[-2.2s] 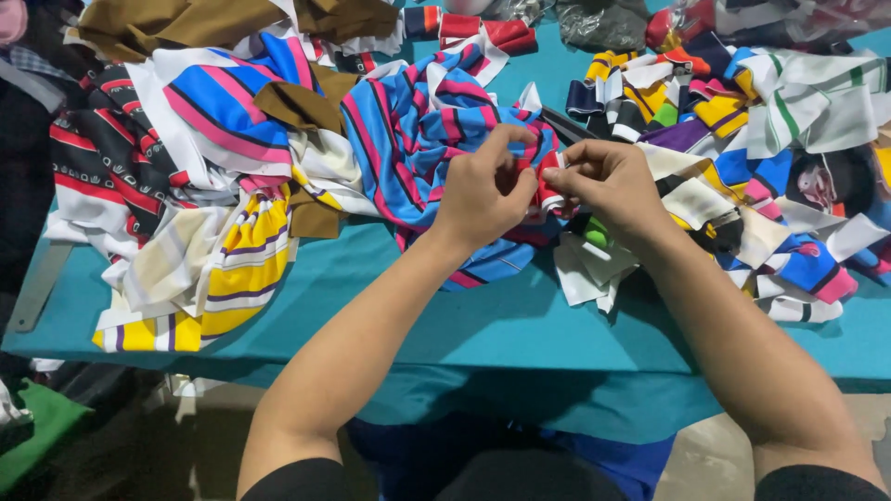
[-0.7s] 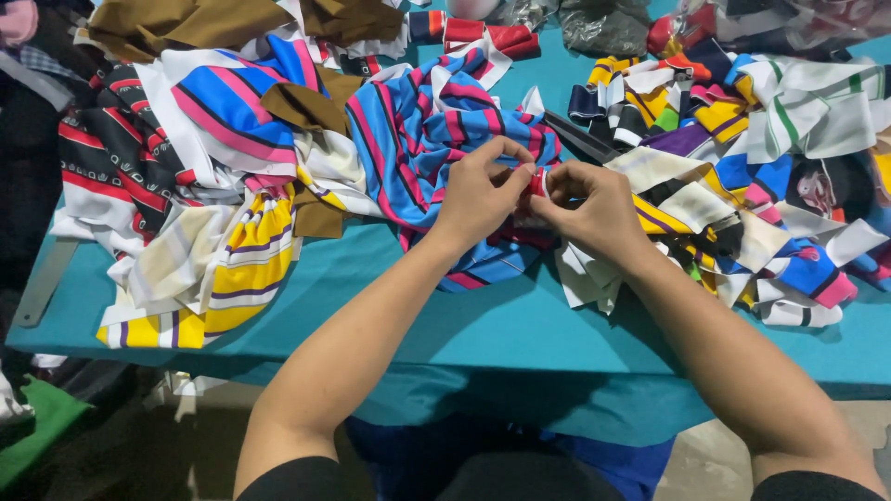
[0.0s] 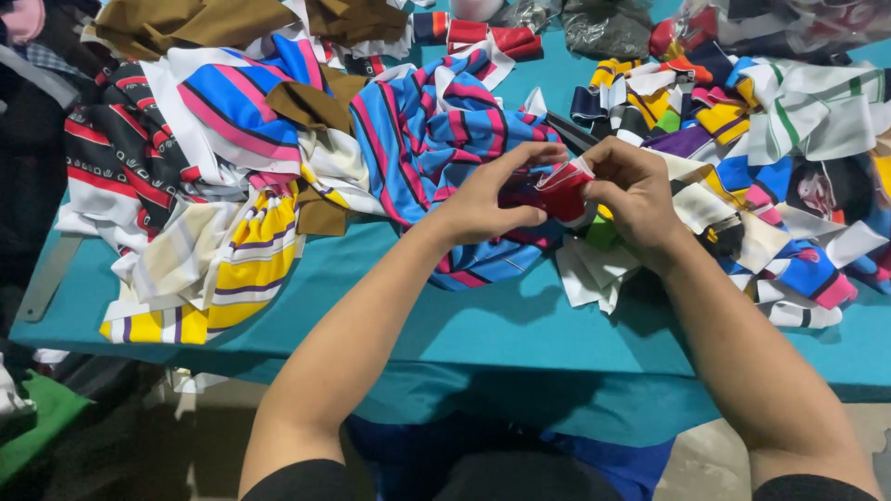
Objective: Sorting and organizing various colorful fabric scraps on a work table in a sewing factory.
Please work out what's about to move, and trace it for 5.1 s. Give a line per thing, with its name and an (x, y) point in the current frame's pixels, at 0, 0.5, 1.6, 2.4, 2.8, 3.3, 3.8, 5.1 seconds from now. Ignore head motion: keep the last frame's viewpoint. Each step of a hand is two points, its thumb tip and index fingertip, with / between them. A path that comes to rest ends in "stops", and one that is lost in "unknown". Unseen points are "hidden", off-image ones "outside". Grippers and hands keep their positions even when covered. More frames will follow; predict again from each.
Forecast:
red and white fabric strip: (562, 192) (547, 191) (539, 190) (542, 206) (536, 203) (544, 197) stops
left hand: (545, 218)/(563, 150) (532, 196)/(538, 180) (525, 195)/(547, 168) (544, 180)/(545, 159) (537, 182)/(542, 169) (540, 170)/(540, 169) (532, 167)/(535, 158) (533, 172)/(531, 181)
right hand: (574, 182)/(575, 169) (563, 198)/(567, 140) (550, 205)/(548, 178) (543, 201)/(530, 199) (538, 196)/(527, 187) (546, 176)/(540, 175) (550, 176)/(539, 153) (562, 177)/(544, 163)

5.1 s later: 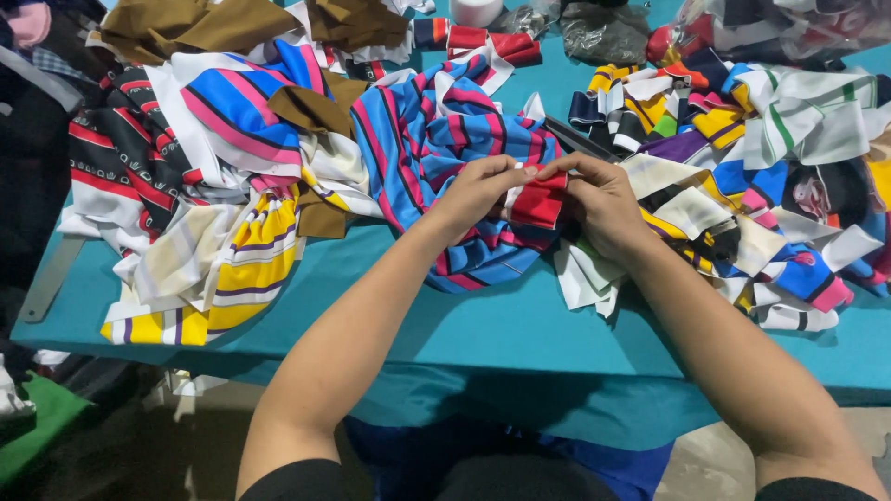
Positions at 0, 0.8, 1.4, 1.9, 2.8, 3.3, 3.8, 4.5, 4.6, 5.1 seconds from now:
red and white fabric strip: (536, 199) (540, 189) (539, 189) (544, 189) (539, 190) (540, 184) (540, 189) (535, 176) (538, 177) (544, 173)
left hand: (531, 176)/(530, 185) (532, 193)/(534, 185) (535, 215)/(533, 174) (542, 195)/(539, 174) (533, 191)/(533, 180) (522, 185)/(531, 167) (524, 188)/(525, 171) (526, 183)/(529, 175) (530, 187)/(534, 177) (534, 177)/(537, 162)
right hand: (560, 181)/(542, 167) (549, 175)/(551, 148) (553, 173)/(551, 152) (552, 172)/(547, 153) (545, 177)/(542, 159) (550, 193)/(544, 163) (558, 193)/(534, 173) (541, 183)/(540, 171) (545, 189)/(542, 174) (547, 188)/(542, 156)

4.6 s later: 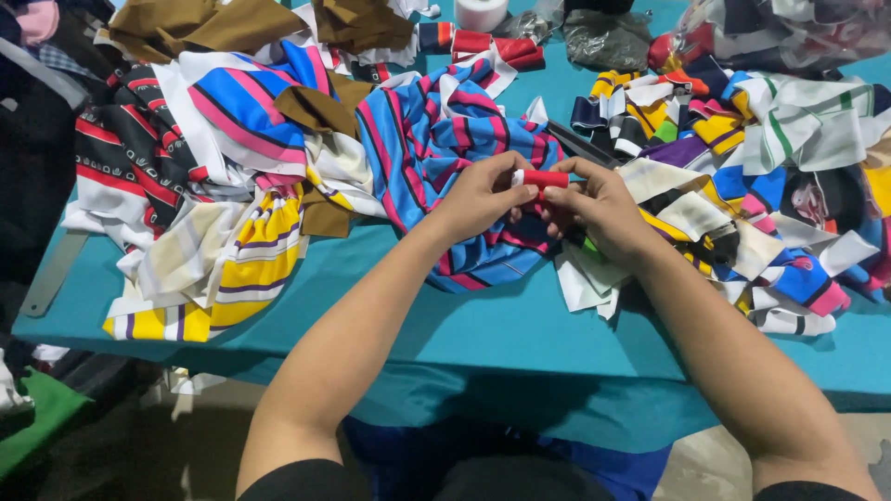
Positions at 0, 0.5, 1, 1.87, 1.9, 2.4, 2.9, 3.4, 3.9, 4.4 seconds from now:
red and white fabric strip: (540, 180) (546, 176) (552, 178) (662, 112) (680, 106) (708, 102) hidden hidden hidden hidden
left hand: (532, 190)/(536, 180) (536, 180)/(540, 165) (531, 162)/(541, 197) (594, 115)/(580, 149) (602, 108)/(590, 139) (646, 195)/(648, 175) (653, 191)/(647, 176) (650, 194)/(647, 175) (640, 192)/(641, 177) (619, 119)/(622, 136)
right hand: (547, 192)/(544, 177) (549, 190)/(545, 159) (562, 188)/(547, 163) (664, 132)/(665, 110) (687, 127)/(692, 102) (709, 105)/(733, 137) outside (716, 101)/(680, 126) (671, 132)/(679, 79) (629, 154)/(622, 139)

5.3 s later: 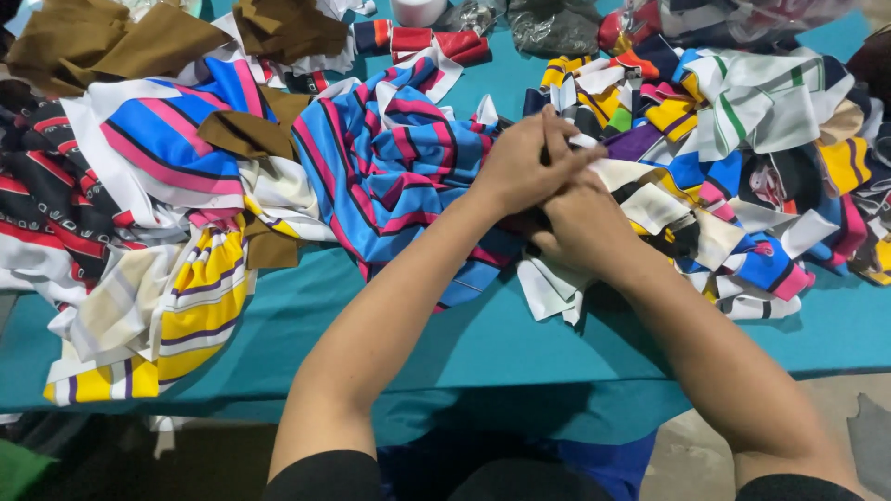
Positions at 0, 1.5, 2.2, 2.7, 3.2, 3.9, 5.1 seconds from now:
yellow fabric scrap with purple stripes: (617, 181) (617, 181) (617, 181) (617, 181) (617, 181) (596, 220) (595, 184)
left hand: (600, 153)/(578, 139) (549, 104)/(548, 129) (573, 129)/(580, 126) (557, 171)/(581, 173) (565, 143)/(570, 172) (561, 260)/(564, 243) (585, 218)/(580, 203)
right hand: (525, 234)/(546, 216) (573, 217)/(560, 182) (624, 150)/(595, 126) (638, 163)/(606, 148) (602, 148)/(614, 120) (605, 149)/(610, 145) (581, 169)/(559, 166)

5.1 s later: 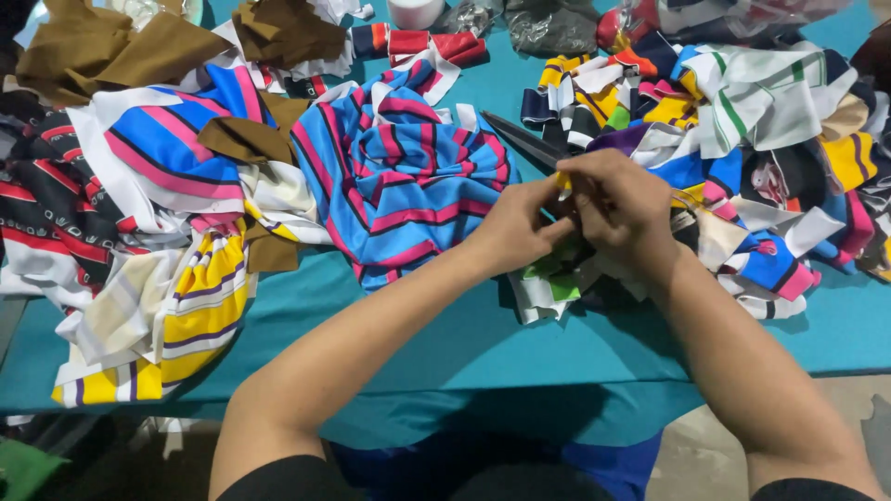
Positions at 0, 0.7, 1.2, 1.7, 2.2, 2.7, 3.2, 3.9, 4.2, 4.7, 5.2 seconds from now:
green, black and white fabric strip: (560, 245) (537, 243) (520, 201) (518, 206) (483, 194) (496, 202) (517, 194) (517, 178) (521, 192) (517, 188) (485, 183)
yellow fabric scrap with purple stripes: (572, 185) (572, 180) (633, 150) (593, 152) stops
white fabric scrap with green edge: (546, 289) (546, 289) (546, 289) (546, 289) (558, 282) (660, 119) stops
left hand: (581, 217)/(576, 202) (549, 258)/(546, 230) (515, 182)/(529, 171) (524, 184)/(524, 176) (480, 143)/(471, 153) (483, 153)/(486, 126) (495, 165)/(514, 136) (478, 154)/(487, 135) (510, 184)/(523, 171) (496, 167)/(498, 155) (471, 159)/(482, 147)
right hand: (575, 168)/(552, 165) (555, 194)/(564, 156) (656, 104)/(653, 94) (511, 236)/(510, 168) (544, 270)/(523, 243) (670, 119)/(720, 82) (540, 205)/(537, 131) (575, 167)/(597, 111) (525, 194)/(537, 127) (527, 197)/(524, 183) (483, 169)/(477, 150)

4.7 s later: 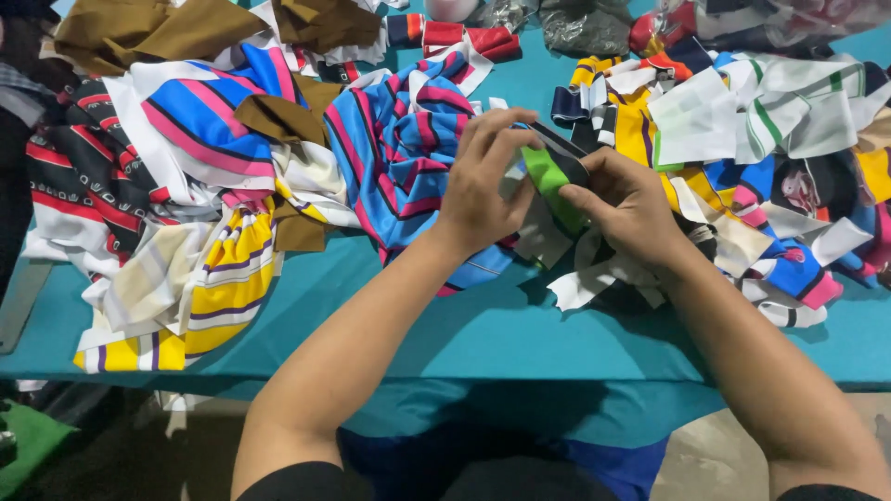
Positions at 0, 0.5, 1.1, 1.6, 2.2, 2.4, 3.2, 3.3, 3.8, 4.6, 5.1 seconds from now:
green, black and white fabric strip: (555, 181) (530, 173) (515, 180) (498, 164) (489, 154) (481, 154) (533, 204) (511, 198) (500, 181) stops
left hand: (531, 162)/(537, 148) (508, 152)/(521, 139) (488, 152)/(514, 141) (455, 131)/(480, 131) (443, 114)/(443, 87) (427, 117)/(440, 71) (537, 197)/(540, 181) (520, 196)/(518, 196) (464, 166)/(470, 160) (506, 177)/(501, 175) (516, 179)/(520, 173)
right hand: (560, 192)/(558, 178) (522, 161)/(517, 142) (518, 203)/(510, 153) (524, 195)/(523, 205) (527, 214)/(541, 205) (516, 211)/(511, 194) (523, 192)/(522, 207) (524, 198)/(522, 208) (515, 211)/(506, 201) (537, 181)/(538, 167) (542, 163)/(544, 153)

